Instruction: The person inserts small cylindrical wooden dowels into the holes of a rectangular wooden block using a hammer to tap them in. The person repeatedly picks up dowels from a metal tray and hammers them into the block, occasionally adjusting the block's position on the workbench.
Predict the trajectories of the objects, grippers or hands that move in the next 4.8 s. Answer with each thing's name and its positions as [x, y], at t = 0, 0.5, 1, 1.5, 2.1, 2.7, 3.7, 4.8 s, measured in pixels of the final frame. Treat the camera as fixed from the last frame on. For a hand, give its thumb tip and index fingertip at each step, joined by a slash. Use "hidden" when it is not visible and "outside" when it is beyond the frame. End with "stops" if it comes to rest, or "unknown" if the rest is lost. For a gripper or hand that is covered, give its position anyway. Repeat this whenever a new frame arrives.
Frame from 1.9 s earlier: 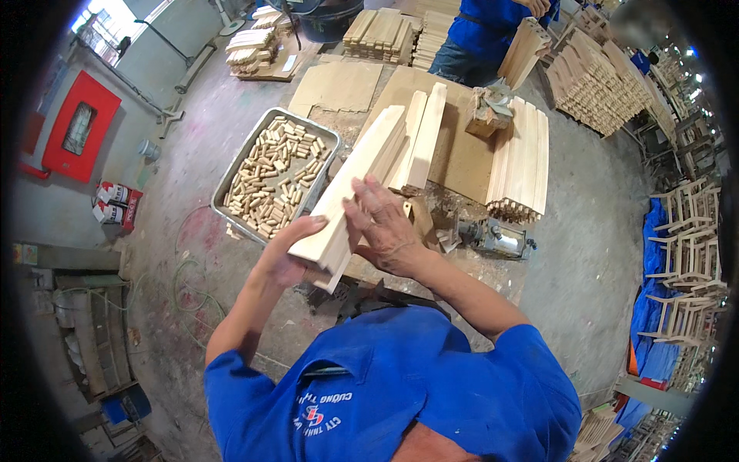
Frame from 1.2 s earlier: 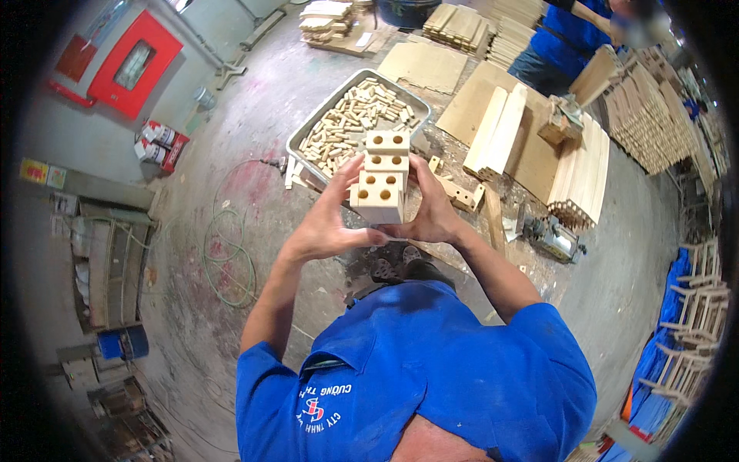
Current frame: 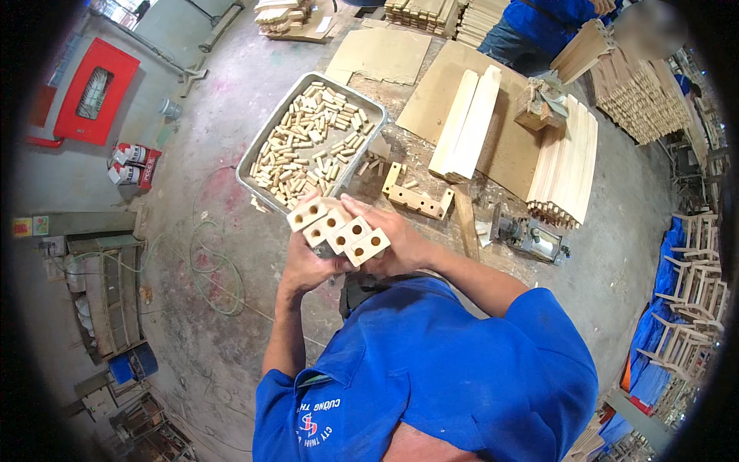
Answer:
bundle of three drilled wooden blocks: [328, 225] [335, 220] [318, 216] [308, 222] [311, 224] [306, 219] [319, 215] [357, 219]
single drilled wooden block: [367, 247] [396, 233] [469, 85] [450, 109] stops
left hand: [359, 268]/[314, 193] [361, 244]/[344, 211] [344, 232]/[328, 214] [329, 234]/[317, 223] [341, 242]/[328, 225] [338, 234]/[323, 217] [352, 234]/[323, 208] [375, 235]/[331, 197]
right hand: [364, 263]/[348, 195] [369, 258]/[352, 221] [456, 92]/[445, 61] [440, 132]/[425, 124] [356, 137]/[352, 128] [343, 156]/[342, 151] [398, 167]/[401, 162] [313, 206]/[315, 192]

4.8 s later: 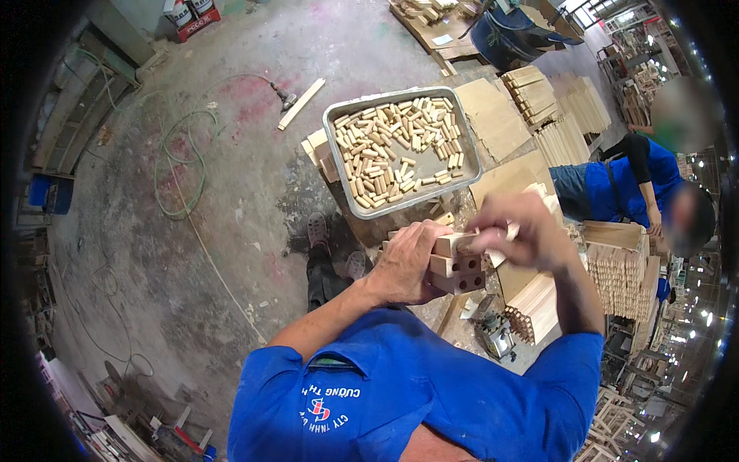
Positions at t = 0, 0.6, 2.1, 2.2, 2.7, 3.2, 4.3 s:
bundle of three drilled wooden blocks: [453, 261] [457, 264] [456, 266] [451, 264] [440, 261] [440, 258] [435, 286]
small wooden dowel: [466, 244] [463, 252] [463, 258] [456, 255] [438, 251] [434, 244] [435, 281]
small wooden dowel: hidden [431, 157] [481, 254] [476, 252] [457, 248] [454, 242] [454, 278]
left hand: [451, 281]/[451, 229] [448, 282]/[455, 228] [449, 285]/[453, 227] [446, 284]/[450, 226] [436, 279]/[441, 221] [438, 275]/[441, 221] [431, 303]/[436, 251]
right hand: [473, 244]/[473, 230] [431, 160]/[433, 158] [438, 171]/[431, 160] [422, 172]/[409, 162] [430, 175]/[431, 167] [450, 183]/[446, 172] [414, 166]/[420, 164]

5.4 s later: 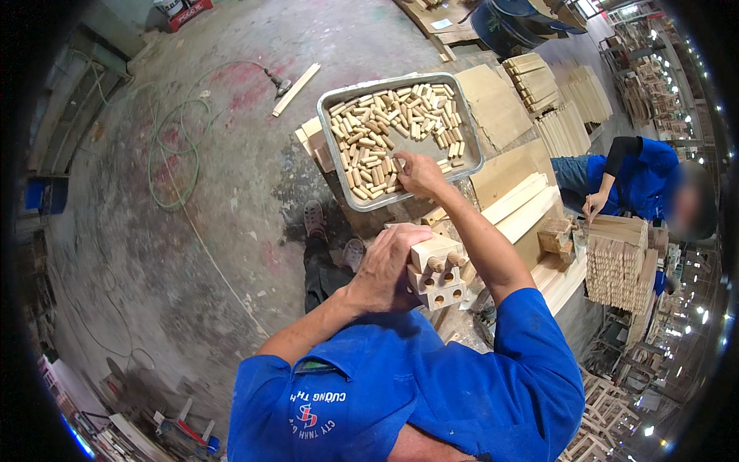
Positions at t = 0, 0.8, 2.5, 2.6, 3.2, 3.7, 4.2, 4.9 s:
bundle of three drilled wooden blocks: [435, 271] [440, 268] [442, 264] [442, 264] [441, 263] [442, 264] [444, 266] [440, 244]
small wooden dowel: [435, 264] [439, 260] [444, 256] [444, 256] [443, 256] [446, 257] [448, 259] [428, 230]
small wooden dowel: [456, 259] [461, 254] [464, 251] [465, 251] [463, 250] [465, 251] [467, 252] [448, 223]
left hand: [429, 292]/[430, 234] [434, 288]/[433, 229] [433, 285]/[434, 225] [433, 285]/[434, 226] [432, 286]/[433, 225] [435, 285]/[435, 225] [437, 286]/[438, 226] [446, 263]/[432, 214]
right hand: [399, 173]/[394, 155] [393, 173]/[399, 160] [410, 163]/[411, 142] [408, 163]/[409, 142] [405, 158]/[408, 141] [410, 158]/[404, 137] [419, 150]/[412, 134] [501, 238]/[504, 226]

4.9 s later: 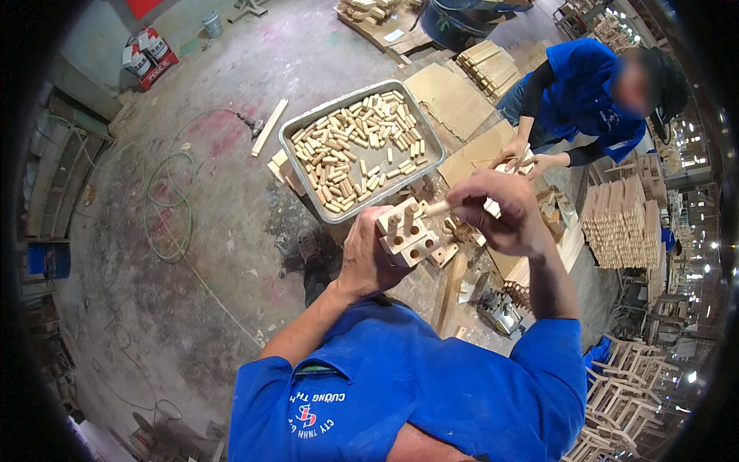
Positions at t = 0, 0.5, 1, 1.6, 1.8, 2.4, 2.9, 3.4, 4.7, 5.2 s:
small wooden dowel: [393, 224] [406, 220] [423, 230] [406, 230] [405, 227] [408, 229] [405, 230] [393, 229] [382, 221] [384, 228]
small wooden dowel: [410, 214] [423, 211] [437, 219] [422, 219] [422, 215] [425, 219] [422, 219] [410, 217] [398, 209] [401, 215]
small wooden dowel: [436, 209] hidden hidden [411, 244] [410, 243] [415, 247] [414, 250] [400, 247] [392, 240] [394, 246]
small wooden dowel: hidden hidden hidden [424, 236] [424, 233] hidden hidden [417, 235] [407, 228] [410, 236]
right hand: [452, 212]/[449, 198] [435, 259]/[424, 242] [429, 253]/[438, 241] [367, 158]/[375, 157] [402, 147]/[397, 145] [448, 250]/[437, 233] [433, 225]/[429, 215] [396, 155]/[404, 155] [435, 241]/[426, 226] [442, 250]/[426, 230]

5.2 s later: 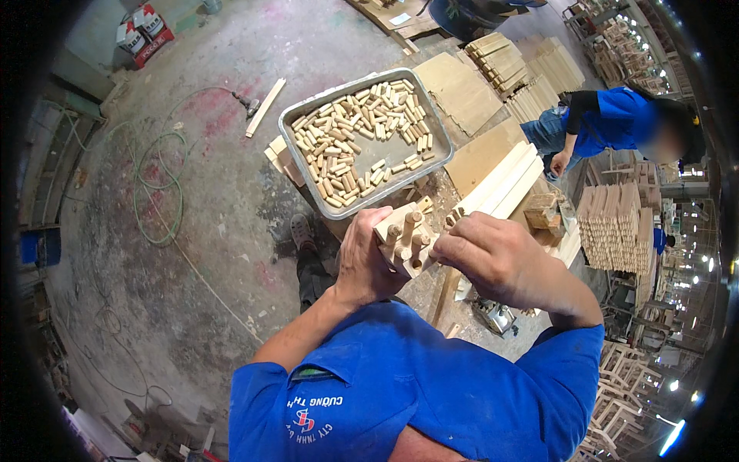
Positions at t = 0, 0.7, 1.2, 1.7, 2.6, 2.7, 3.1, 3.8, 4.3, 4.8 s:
bundle of three drilled wooden blocks: [405, 240] [410, 243] [401, 224] [401, 212] [381, 214] [385, 211] [386, 208] [408, 234] [397, 220] [427, 230]
long wooden hammering stick: [447, 297] [447, 297] [447, 297] [447, 297] [447, 297] [447, 297] [447, 297] [448, 286] [476, 271] [522, 311]
small wooden dowel: [393, 233] [395, 237] [386, 215] [391, 194] hidden hidden hidden hidden hidden hidden
small wooden dowel: [411, 221] [413, 226] [404, 204] [407, 183] hidden hidden hidden hidden hidden hidden
small wooden dowel: [402, 253] [403, 256] [395, 235] [398, 215] hidden hidden hidden hidden hidden hidden
small wooden dowel: [419, 243] [421, 247] [413, 224] [416, 204] hidden hidden hidden hidden hidden hidden
small wooden dowel: [434, 254] [438, 259] [426, 233] hidden hidden hidden hidden hidden hidden hidden
small wooden dowel: hidden [418, 160] [414, 154] [431, 245] hidden hidden hidden hidden hidden hidden
left hand: [418, 255]/[392, 212] [416, 253]/[394, 208] [423, 241]/[394, 198] [425, 237]/[392, 200] [414, 250]/[390, 205] [413, 251]/[389, 208] [409, 253]/[386, 209] [409, 262]/[410, 212] [394, 248]/[398, 202] [424, 263]/[414, 213]
right hand: [457, 267]/[444, 246] [417, 165]/[416, 159] [414, 157]/[414, 158] [447, 251]/[443, 238] [417, 259]/[432, 249] [420, 266]/[431, 254] [416, 279]/[432, 261] [429, 310]/[445, 308] [440, 313]/[451, 310] [472, 376]/[505, 358]

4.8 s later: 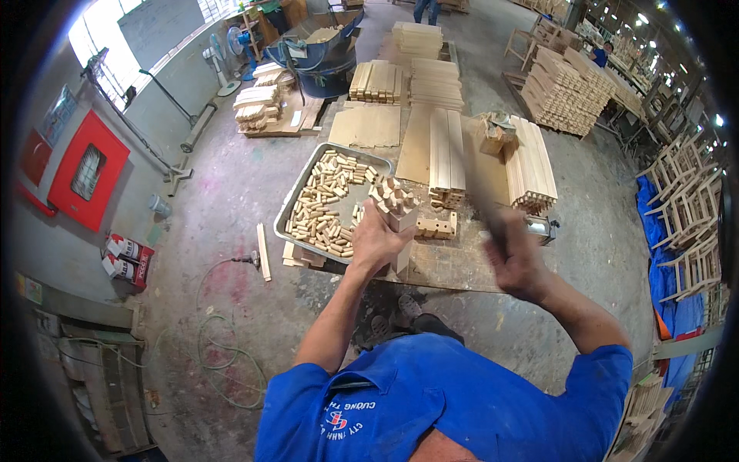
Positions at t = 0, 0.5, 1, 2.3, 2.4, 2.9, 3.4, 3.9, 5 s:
long wooden hammering stick: [473, 185] [513, 195] [479, 138] [431, 277] [429, 273] [431, 265] [435, 261] [454, 178] [486, 132]
left hand: [411, 230]/[378, 211] [413, 230]/[379, 209] [418, 245]/[399, 209] [423, 231]/[384, 207] [424, 231]/[385, 206] [423, 230]/[386, 197] [423, 236]/[388, 205] [425, 232]/[387, 206] [424, 228]/[388, 204]
right hand: [494, 251]/[502, 219] [497, 245]/[503, 215] [478, 242]/[487, 214] [423, 290]/[421, 279] [424, 288]/[421, 277] [429, 270]/[421, 266] [432, 271]/[430, 263] [483, 252]/[490, 228] [483, 261]/[498, 236]

